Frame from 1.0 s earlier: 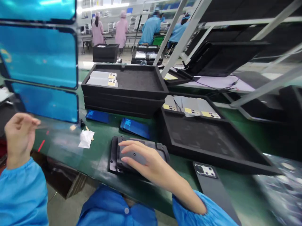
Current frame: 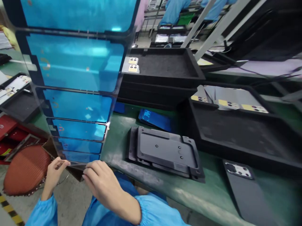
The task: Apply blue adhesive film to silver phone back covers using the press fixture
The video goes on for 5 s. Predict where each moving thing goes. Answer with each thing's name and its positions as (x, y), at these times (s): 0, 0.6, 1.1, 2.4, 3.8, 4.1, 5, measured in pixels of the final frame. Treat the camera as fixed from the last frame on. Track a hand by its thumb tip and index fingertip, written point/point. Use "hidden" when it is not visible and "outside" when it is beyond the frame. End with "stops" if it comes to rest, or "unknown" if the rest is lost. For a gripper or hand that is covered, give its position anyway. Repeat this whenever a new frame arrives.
clear carrier strip of blue films: (75, 100) (70, 90) (99, 77) (108, 112) stops
blue adhesive film piece: (80, 157) (71, 161) (105, 143) (160, 145) (154, 144) (154, 144) hidden
blue adhesive film piece: (79, 146) (73, 136) (89, 123) (92, 117) stops
silver phone back cover: (245, 191) (245, 191) (245, 191) (254, 184) hidden (189, 195) (171, 152)
left hand: (70, 161)/(67, 164) (65, 173)/(65, 175) (71, 152)/(55, 135) (151, 149)/(151, 139) unknown
right hand: (84, 173)/(83, 174) (74, 176)/(68, 159) (116, 146)/(102, 137) (256, 175)/(267, 170) unknown

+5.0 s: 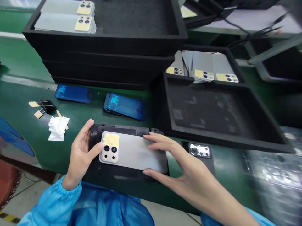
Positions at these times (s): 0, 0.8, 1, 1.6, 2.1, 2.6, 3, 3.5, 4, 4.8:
left hand: (103, 141)/(93, 121) (105, 144)/(95, 129) (104, 145)/(94, 131) (102, 145)/(93, 133) (103, 144)/(93, 143) (103, 145)/(95, 140) (104, 146)/(97, 141) (104, 145)/(97, 143) (104, 145)/(95, 143) (104, 143)/(93, 141)
right hand: (147, 165)/(148, 152) (148, 164)/(149, 153) (147, 165)/(148, 153) (146, 164)/(147, 153) (145, 163)/(146, 152) (145, 163)/(146, 152) (144, 163)/(145, 152) (142, 162)/(145, 152) (132, 180)/(130, 144) (137, 188)/(149, 158)

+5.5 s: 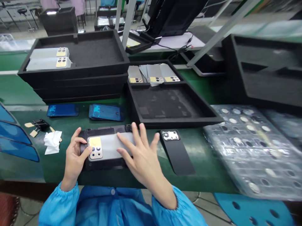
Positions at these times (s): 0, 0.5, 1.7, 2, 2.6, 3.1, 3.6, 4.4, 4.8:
blue adhesive film piece: hidden hidden outside (80, 225) (80, 196) (80, 192) (81, 192) (82, 198) (85, 196)
silver phone back cover: (112, 146) (113, 148) outside (80, 225) (80, 196) (80, 192) (81, 192) (82, 198) (85, 196)
left hand: (92, 146)/(83, 145) (86, 172)/(79, 167) (104, 204)/(129, 198) (55, 182)/(93, 178) (62, 162)/(89, 161) (64, 160)/(90, 159) (55, 169)/(84, 159) (61, 170)/(91, 163) (67, 173)/(97, 166)
right hand: (114, 147)/(116, 134) (122, 141)/(125, 140) (120, 200)/(136, 181) (135, 188)/(135, 187) (102, 217)/outside (100, 215)/outside outside (111, 182)/(114, 187) (94, 201)/(98, 209)

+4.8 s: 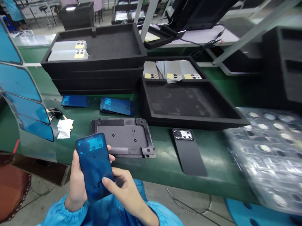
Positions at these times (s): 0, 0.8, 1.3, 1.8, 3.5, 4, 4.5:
clear carrier strip of blue films: (24, 104) (24, 104) (24, 104) (24, 104) outside (6, 93) (39, 117)
blue adhesive film piece: (95, 166) (97, 168) (89, 165) (89, 176) (117, 106) stops
blue adhesive film piece: (37, 127) (37, 127) (37, 127) (37, 127) (45, 169) (56, 160) (129, 128)
silver phone back cover: (95, 166) (97, 168) (89, 165) (89, 176) (117, 106) stops
left hand: (79, 148)/(105, 148) (81, 147)/(107, 150) (67, 150)/(95, 145) (68, 198)/(79, 146) unknown
right hand: (100, 178)/(102, 187) (100, 177)/(105, 187) (122, 163)/(114, 175) (97, 198)/(102, 160) (39, 203)/(30, 180) (67, 152)/(49, 153) (132, 129)/(157, 113)

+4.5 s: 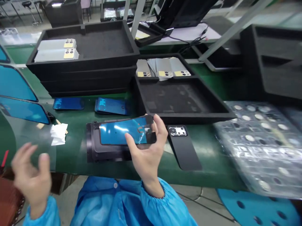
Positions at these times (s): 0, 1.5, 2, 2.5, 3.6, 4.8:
blue adhesive film piece: (126, 131) (120, 137) (121, 137) (121, 137) hidden hidden
silver phone back cover: (184, 148) (190, 148) (90, 198) (115, 187) (123, 140) (122, 141)
left hand: (44, 156)/(30, 147) (114, 158)/(112, 138) (96, 185)/(74, 153) (76, 175)/(81, 142) (99, 141)/(88, 130) (98, 140)/(82, 126)
right hand: (130, 132)/(154, 115) (184, 153)/(206, 148) (124, 216)/(106, 186) (127, 216)/(104, 188) (137, 146)/(131, 131) (135, 148)/(130, 132)

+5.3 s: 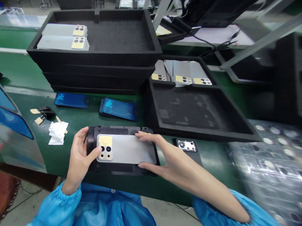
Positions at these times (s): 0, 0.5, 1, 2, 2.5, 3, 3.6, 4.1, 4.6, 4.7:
blue adhesive film piece: hidden hidden hidden hidden hidden hidden hidden (115, 206) outside outside
silver phone back cover: (127, 149) (127, 149) (127, 149) (126, 148) (125, 148) (123, 147) (123, 146) (115, 204) outside outside
left hand: (101, 146)/(87, 129) (100, 146)/(90, 133) (100, 145)/(93, 134) (100, 145)/(94, 138) (101, 145)/(94, 139) (101, 144)/(93, 138) (94, 162)/(90, 156) (89, 208)/(107, 165) unknown
right hand: (142, 160)/(137, 141) (142, 160)/(138, 143) (141, 160)/(138, 143) (145, 156)/(146, 139) (132, 188)/(137, 157) (108, 148)/(112, 135) (139, 132)/(135, 137) outside (136, 212)/(159, 216) (139, 217)/(166, 215)

